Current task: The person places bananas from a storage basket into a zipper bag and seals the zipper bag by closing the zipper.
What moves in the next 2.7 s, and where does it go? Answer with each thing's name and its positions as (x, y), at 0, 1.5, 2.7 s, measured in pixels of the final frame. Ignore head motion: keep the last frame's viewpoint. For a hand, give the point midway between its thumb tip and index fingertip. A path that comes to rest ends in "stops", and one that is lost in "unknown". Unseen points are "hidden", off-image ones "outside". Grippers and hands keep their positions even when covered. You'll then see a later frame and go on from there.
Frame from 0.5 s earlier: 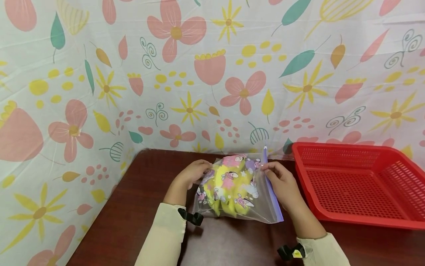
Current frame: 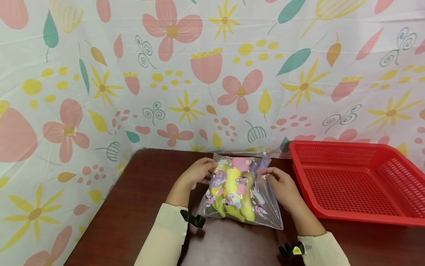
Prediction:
cartoon-printed zipper bag of bananas: (236, 189) (246, 190) hidden

